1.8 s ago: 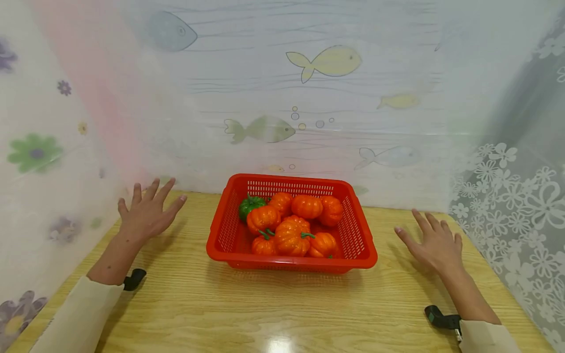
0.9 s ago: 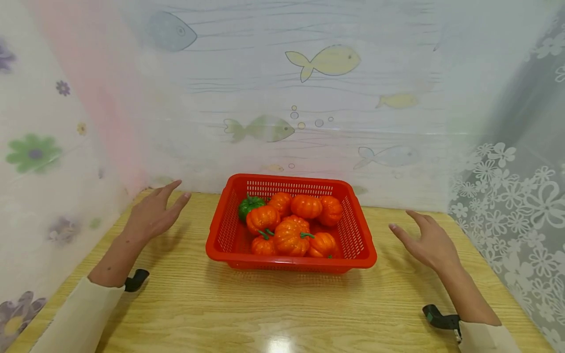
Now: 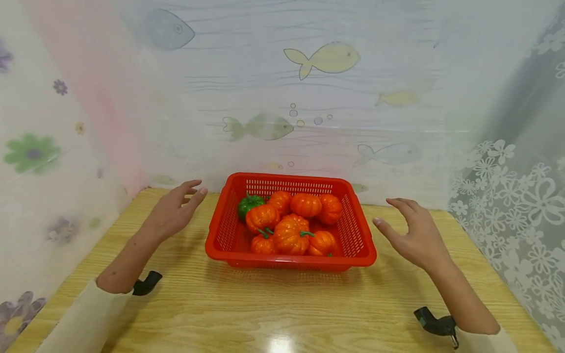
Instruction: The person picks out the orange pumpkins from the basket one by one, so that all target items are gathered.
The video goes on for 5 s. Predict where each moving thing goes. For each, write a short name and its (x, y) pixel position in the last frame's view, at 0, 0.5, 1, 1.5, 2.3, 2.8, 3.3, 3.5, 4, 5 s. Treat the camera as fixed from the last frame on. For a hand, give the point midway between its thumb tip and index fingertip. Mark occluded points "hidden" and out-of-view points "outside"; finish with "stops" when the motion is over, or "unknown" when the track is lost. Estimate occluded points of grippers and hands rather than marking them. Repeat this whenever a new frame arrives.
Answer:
orange toy pumpkin: (321, 243) (321, 243) (321, 243) (321, 243) (320, 242) (320, 242) (322, 243) (323, 242) (329, 232) (346, 207)
left hand: (202, 186) (213, 185) (223, 185) (229, 188) stops
right hand: (377, 212) (362, 214) (345, 216) (325, 220) (315, 238) (313, 240) (313, 242) (315, 241) (324, 231) (341, 202)

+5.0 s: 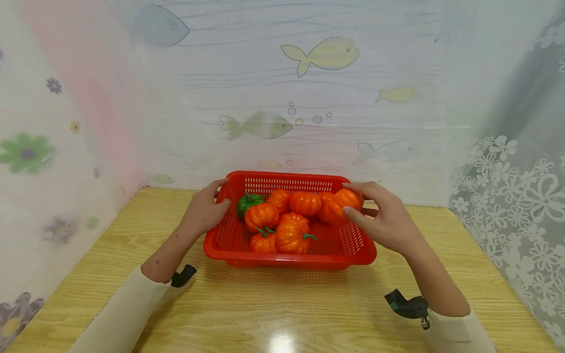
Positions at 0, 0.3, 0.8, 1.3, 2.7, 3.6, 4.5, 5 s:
orange toy pumpkin: (345, 205) (354, 199) (367, 195) (375, 193) (372, 209) (371, 212) stops
right hand: (340, 200) (350, 194) (362, 188) (370, 184) (367, 204) (366, 205) (363, 192) (340, 198)

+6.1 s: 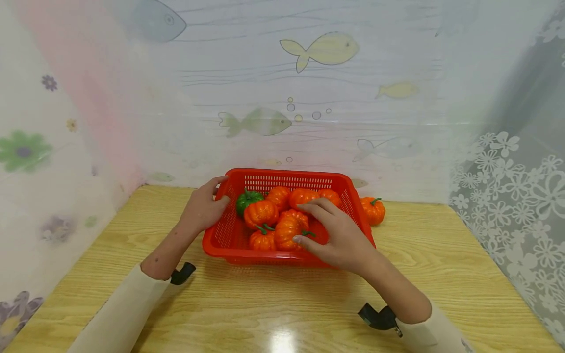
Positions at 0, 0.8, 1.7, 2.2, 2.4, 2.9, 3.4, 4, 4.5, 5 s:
orange toy pumpkin: (291, 233) (291, 234) (292, 234) (294, 232) (295, 231) (306, 221) (323, 209) (338, 202) (354, 197) (369, 191)
right hand: (292, 225) (285, 231) (286, 229) (289, 229) (292, 228) (304, 218) (322, 207) (337, 199) (350, 194) (366, 187)

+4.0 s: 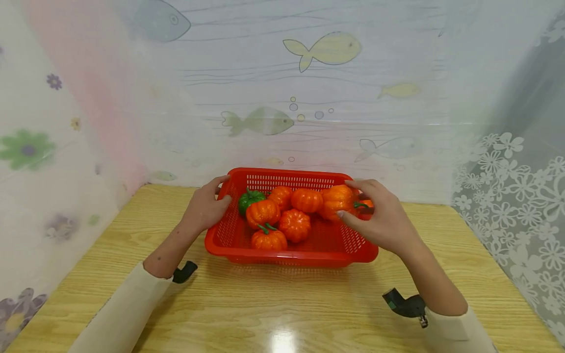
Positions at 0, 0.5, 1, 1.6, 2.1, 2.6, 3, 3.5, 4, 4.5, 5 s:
orange toy pumpkin: (340, 202) (356, 197) (371, 192) (385, 191) (398, 190) (407, 196) (407, 203) (402, 209) stops
right hand: (339, 199) (352, 194) (368, 188) (382, 184) (394, 183) (402, 189) (405, 197) (400, 203) (397, 204) (397, 202) (393, 195)

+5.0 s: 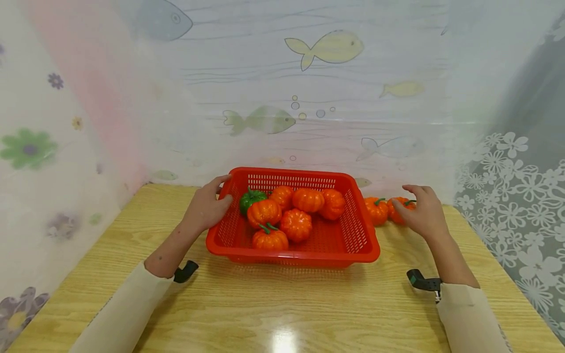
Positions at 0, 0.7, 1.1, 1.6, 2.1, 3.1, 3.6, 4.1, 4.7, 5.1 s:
right hand: (395, 195) (377, 188) (358, 190) (328, 195) (299, 201) (261, 207) (255, 210) (255, 210) (253, 208) (254, 205)

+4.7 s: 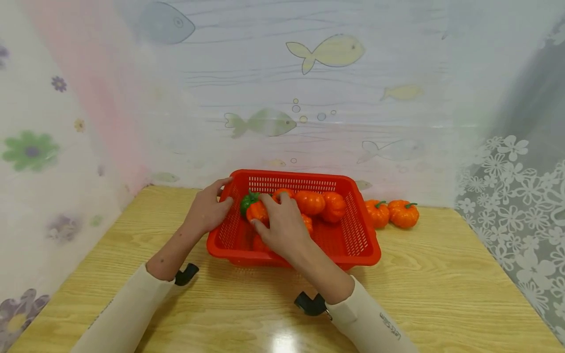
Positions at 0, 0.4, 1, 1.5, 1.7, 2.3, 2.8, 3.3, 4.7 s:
orange toy pumpkin: (260, 214) (263, 211) (275, 214) (291, 216) (297, 214) (326, 202) (352, 192) (374, 187) (423, 191)
right hand: (253, 210) (254, 206) (270, 210) (285, 215) (291, 213) (321, 200) (348, 187) (370, 182) (419, 182)

